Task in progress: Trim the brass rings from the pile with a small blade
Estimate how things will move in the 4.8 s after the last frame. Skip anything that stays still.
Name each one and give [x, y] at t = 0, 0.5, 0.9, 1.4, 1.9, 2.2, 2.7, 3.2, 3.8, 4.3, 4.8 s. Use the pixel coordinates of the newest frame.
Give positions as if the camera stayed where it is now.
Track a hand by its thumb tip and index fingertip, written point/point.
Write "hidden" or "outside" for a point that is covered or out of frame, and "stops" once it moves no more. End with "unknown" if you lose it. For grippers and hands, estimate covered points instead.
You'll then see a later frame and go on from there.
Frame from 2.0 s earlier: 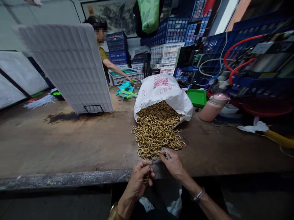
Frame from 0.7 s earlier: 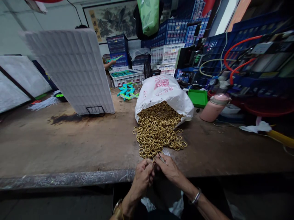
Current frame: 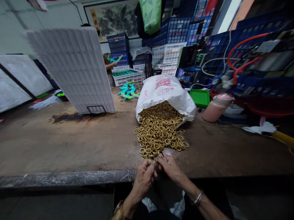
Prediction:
small blade with white handle: [164, 158] [156, 166] [155, 165] [157, 166] [166, 157] [158, 162] [152, 162] [167, 154] [163, 155] [164, 154] [157, 161]
handful of brass rings: [152, 168] [148, 167] [148, 168] [148, 169] [139, 177] [137, 179] [138, 177] [149, 166] stops
left hand: [155, 162]/[155, 169] [153, 163]/[153, 167] [153, 164]/[152, 169] [154, 165]/[153, 170] [142, 164]/[143, 170] [139, 164]/[139, 168] [139, 162]/[141, 168] [152, 154]/[151, 153] [155, 155]/[156, 160] [153, 155]/[153, 160] [153, 155]/[152, 159]
right hand: [158, 157]/[160, 165] [163, 171]/[156, 168] [163, 169]/[157, 164] [164, 171]/[157, 166] [169, 162]/[164, 159] [160, 164]/[156, 160] [159, 164]/[154, 161] [161, 153]/[162, 158] [157, 153]/[160, 157] [159, 152]/[160, 158] [163, 165]/[158, 160]

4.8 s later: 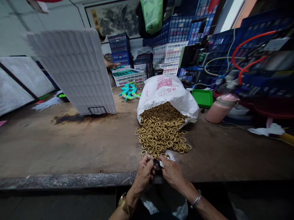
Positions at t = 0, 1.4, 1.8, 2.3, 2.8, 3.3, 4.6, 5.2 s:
small blade with white handle: [159, 163] [163, 160] [161, 160] [163, 157] [161, 158] [163, 154] [159, 152] [158, 152]
left hand: [155, 158]/[154, 162] [152, 162]/[152, 167] [154, 163]/[153, 169] [154, 161]/[155, 168] [151, 155]/[153, 161] [152, 157]/[149, 157] [148, 156]/[150, 160] [149, 156]/[151, 161]
right hand: [165, 168]/[160, 163] [164, 162]/[160, 162] [154, 157]/[155, 164] [155, 154]/[158, 164] [155, 154]/[156, 164] [156, 154]/[158, 158] [151, 153]/[156, 159] [151, 154]/[154, 159]

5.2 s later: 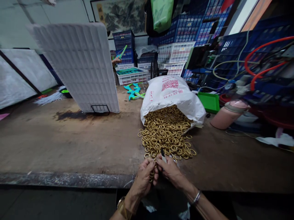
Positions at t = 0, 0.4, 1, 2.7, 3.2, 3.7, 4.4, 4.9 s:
small blade with white handle: [163, 156] [165, 161] [160, 164] [154, 168] [162, 168] [173, 176] [175, 173] [166, 179]
handful of brass rings: hidden hidden hidden hidden hidden [163, 176] [165, 180] [162, 182]
right hand: [155, 158]/[158, 163] [160, 159]/[160, 164] [166, 168]/[160, 165] [161, 171]/[154, 164] [163, 170]/[157, 166] [165, 173]/[168, 182] [167, 173]/[168, 181] [169, 184]/[163, 185]

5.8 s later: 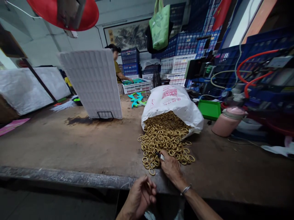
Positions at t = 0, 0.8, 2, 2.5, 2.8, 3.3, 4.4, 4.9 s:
small blade with white handle: [161, 156] [163, 169] [157, 166] [149, 158] [149, 159] [157, 159] [156, 159] [149, 164]
handful of brass rings: [147, 185] [153, 177] [148, 187] [139, 185] [140, 184] [145, 168] stops
left hand: [147, 175]/[150, 182] [155, 171]/[155, 177] [149, 176]/[152, 183] [139, 172]/[142, 178] [142, 170]/[143, 176] [145, 158]/[146, 158] [145, 158]/[146, 164] [144, 159]/[144, 165]
right hand: [163, 158]/[161, 155] [156, 166]/[156, 173] [161, 170]/[157, 166] [156, 161]/[152, 158] [156, 161]/[151, 159] [152, 157]/[150, 160] [151, 159]/[151, 164] [155, 167]/[151, 164]

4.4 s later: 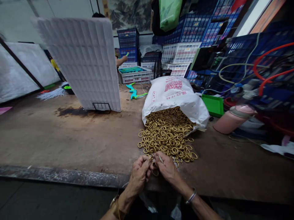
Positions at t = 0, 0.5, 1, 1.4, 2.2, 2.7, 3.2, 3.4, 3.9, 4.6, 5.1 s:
small blade with white handle: [160, 158] [152, 163] [161, 148] [155, 148] [161, 156] [159, 158] [162, 154] [162, 155] [155, 161] [164, 165] [158, 168]
handful of brass rings: [150, 167] [148, 168] [142, 180] [139, 177] [148, 165] [145, 173] [152, 169] [150, 168] [150, 167] [138, 170] [140, 175]
left hand: [150, 159]/[150, 164] [148, 160]/[148, 165] [146, 168]/[147, 173] [142, 163]/[145, 163] [151, 156]/[149, 162] [151, 159]/[150, 162] [154, 161]/[153, 164] [152, 160]/[152, 165] [152, 158]/[152, 163] [141, 156]/[141, 160] [144, 161]/[144, 165]
right hand: [155, 158]/[155, 163] [158, 165]/[154, 163] [165, 151]/[161, 149] [161, 151]/[158, 149] [153, 154]/[154, 159] [152, 157]/[151, 160] [153, 154]/[154, 159] [154, 154]/[156, 161] [159, 165]/[155, 165] [163, 165]/[163, 167] [161, 170]/[159, 170]

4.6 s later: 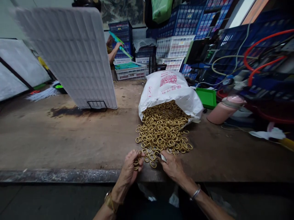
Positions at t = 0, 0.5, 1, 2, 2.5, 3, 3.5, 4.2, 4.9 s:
small blade with white handle: [162, 157] [156, 161] [158, 156] [156, 160] [161, 155] [152, 158] [157, 155] [158, 157] [158, 153]
handful of brass rings: [136, 164] [138, 169] [147, 166] [147, 168] [141, 169] [135, 167] [142, 167] [145, 165] [147, 167]
left hand: [139, 150]/[139, 154] [142, 155]/[142, 159] [151, 162]/[153, 162] [149, 161]/[149, 165] [143, 158]/[144, 163] [137, 155]/[139, 155] [145, 158]/[145, 160] [148, 162]/[152, 165] [148, 160]/[149, 165]
right hand: [161, 157]/[160, 159] [159, 162]/[157, 162] [152, 161]/[155, 163] [156, 161]/[154, 165] [165, 159]/[161, 158] [156, 160]/[152, 154] [156, 156]/[155, 158] [151, 156]/[153, 162] [152, 154]/[152, 161]

